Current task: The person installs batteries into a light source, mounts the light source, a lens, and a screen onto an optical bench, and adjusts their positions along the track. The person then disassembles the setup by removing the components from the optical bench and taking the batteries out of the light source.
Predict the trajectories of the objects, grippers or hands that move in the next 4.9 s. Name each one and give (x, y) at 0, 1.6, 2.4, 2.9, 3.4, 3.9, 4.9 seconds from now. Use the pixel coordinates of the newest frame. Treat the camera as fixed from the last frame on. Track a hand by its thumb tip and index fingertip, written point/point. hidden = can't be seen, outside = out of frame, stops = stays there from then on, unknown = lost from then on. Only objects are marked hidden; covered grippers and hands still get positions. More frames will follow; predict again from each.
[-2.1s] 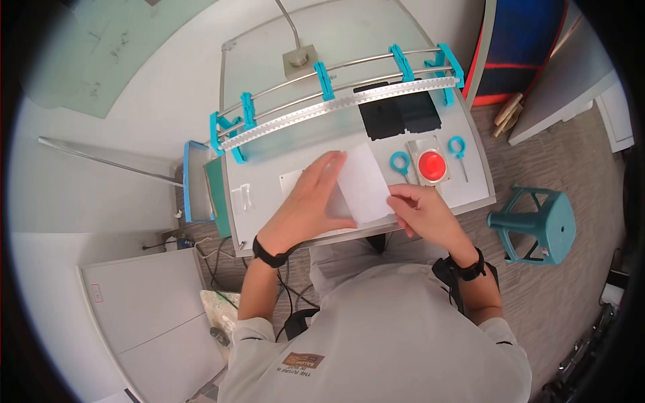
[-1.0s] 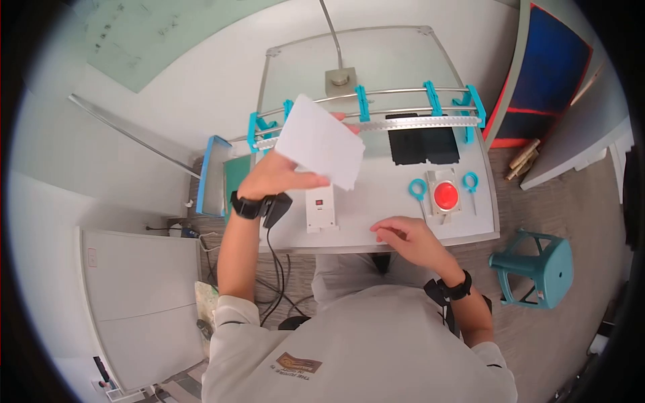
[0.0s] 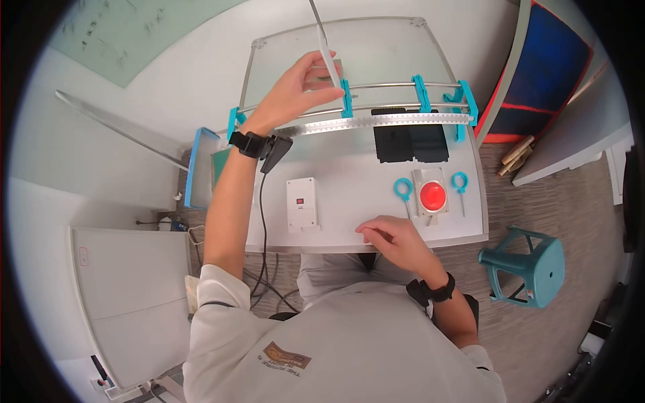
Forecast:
white square screen: (329, 58) (334, 62) (420, 54) (423, 55) (427, 60) (428, 61) (431, 68)
left hand: (336, 94)/(332, 56) (341, 96)/(337, 58) (428, 94)/(419, 54) (429, 94)/(423, 54) (431, 94)/(424, 53) (434, 93)/(419, 50) (422, 113)/(415, 61)

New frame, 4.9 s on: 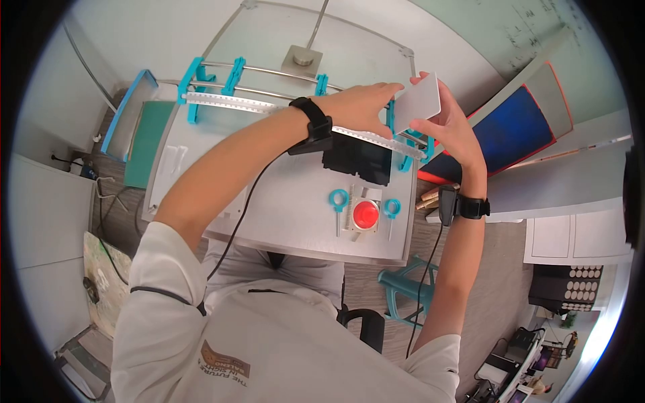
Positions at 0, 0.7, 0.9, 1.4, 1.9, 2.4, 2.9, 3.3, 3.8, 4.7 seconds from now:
teal ring lens on metal rod: (339, 200) (339, 200) (337, 196) (317, 158) (330, 65) (330, 65) (331, 71) stops
left hand: (386, 136)/(401, 89) (257, 149)/(259, 135) (222, 192)/(225, 179) (279, 176)/(285, 167) (323, 81)/(328, 82) (323, 81)/(323, 81) (324, 86)/(320, 85) stops
right hand: (411, 123)/(420, 76) (371, 189)/(372, 173) (340, 200)/(348, 185) (320, 172)/(323, 151) (336, 82)/(343, 53) (340, 95)/(340, 91) (336, 98)/(338, 99) (337, 95)/(336, 99) (333, 100)/(334, 95) (334, 92)/(335, 100)

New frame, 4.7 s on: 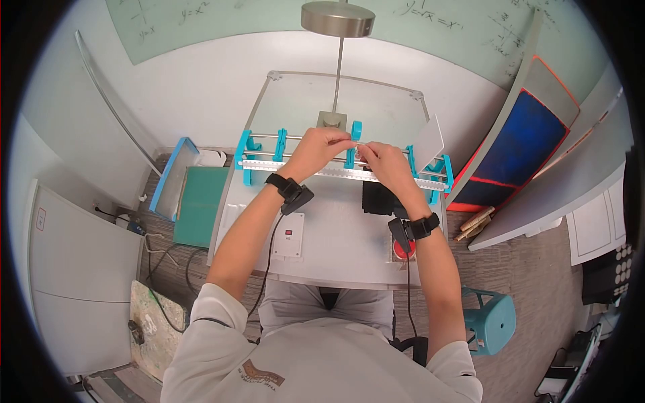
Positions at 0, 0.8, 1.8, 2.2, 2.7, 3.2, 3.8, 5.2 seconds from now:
white light source box with red switch: (288, 235) (288, 235) (295, 237) (284, 235) (249, 150) (270, 117) (270, 120) (269, 124)
left hand: (351, 144)/(346, 144) (330, 163)/(324, 148) (305, 258)/(284, 214) (297, 264)/(284, 222) (257, 176)/(256, 141) (275, 135)/(273, 112) (274, 139)/(270, 113) (272, 160)/(272, 125)
right hand: (361, 147)/(363, 154) (374, 187)/(374, 180) (310, 249)/(307, 234) (308, 257)/(307, 240) (317, 257)/(313, 251) stops

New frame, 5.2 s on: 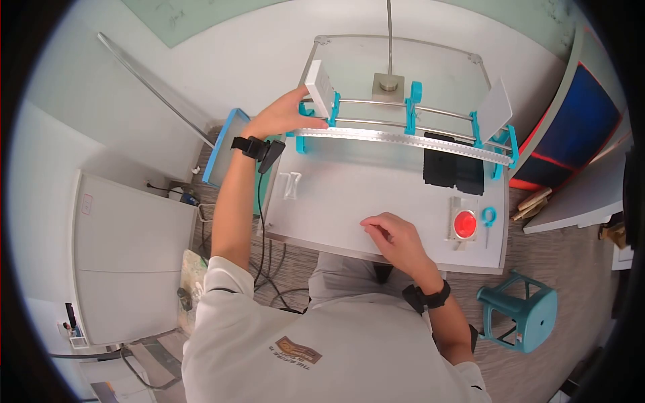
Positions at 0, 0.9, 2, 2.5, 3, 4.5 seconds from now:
teal ring lens on metal rod: (416, 94) (416, 94) (416, 94) (417, 94) (416, 94) (373, 89)
teal bench slider: (410, 117) (410, 117) (410, 117) (410, 116) (409, 116) (373, 112)
left hand: (325, 125)/(323, 89) (320, 124)/(316, 90) (373, 151)/(375, 126) (324, 133)/(315, 90) (328, 131)/(324, 98) (328, 130)/(323, 99)
right hand: (370, 230)/(367, 225) (370, 228)/(367, 222) (417, 176)/(412, 140) (408, 180)/(400, 159) (404, 179)/(398, 159) (370, 176)/(363, 158)

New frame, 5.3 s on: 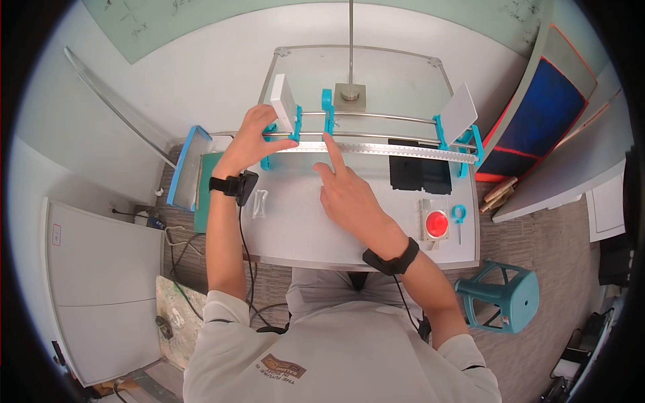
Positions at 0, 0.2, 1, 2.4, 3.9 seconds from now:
teal ring lens on metal rod: (326, 100) (326, 100) (327, 100) (341, 101) (363, 102)
teal bench slider: (329, 124) (329, 124) (328, 125) (343, 125) (361, 126)
right hand: (331, 189)/(324, 171) (330, 189)/(323, 168) (368, 186)/(363, 161) (345, 182)/(341, 172) (359, 182)/(357, 171)

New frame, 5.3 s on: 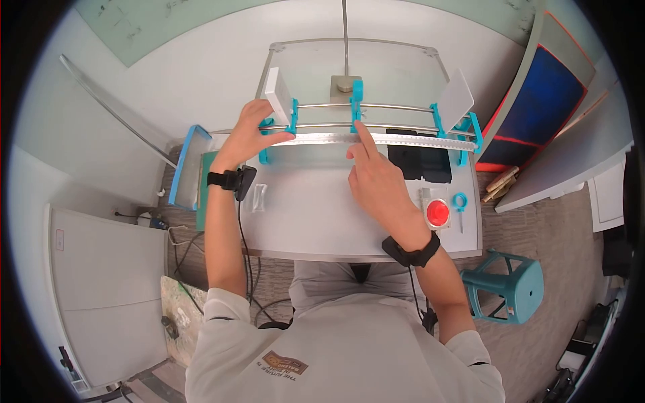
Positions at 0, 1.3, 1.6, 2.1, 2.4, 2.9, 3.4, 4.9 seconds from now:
teal ring lens on metal rod: (358, 92) (335, 91) stops
teal bench slider: (356, 115) (337, 116) stops
right hand: (361, 171)/(358, 160) (343, 172)/(340, 156) (402, 174)/(400, 151) (454, 142)/(461, 106) (449, 139)/(449, 105) (439, 140)/(434, 98) unknown

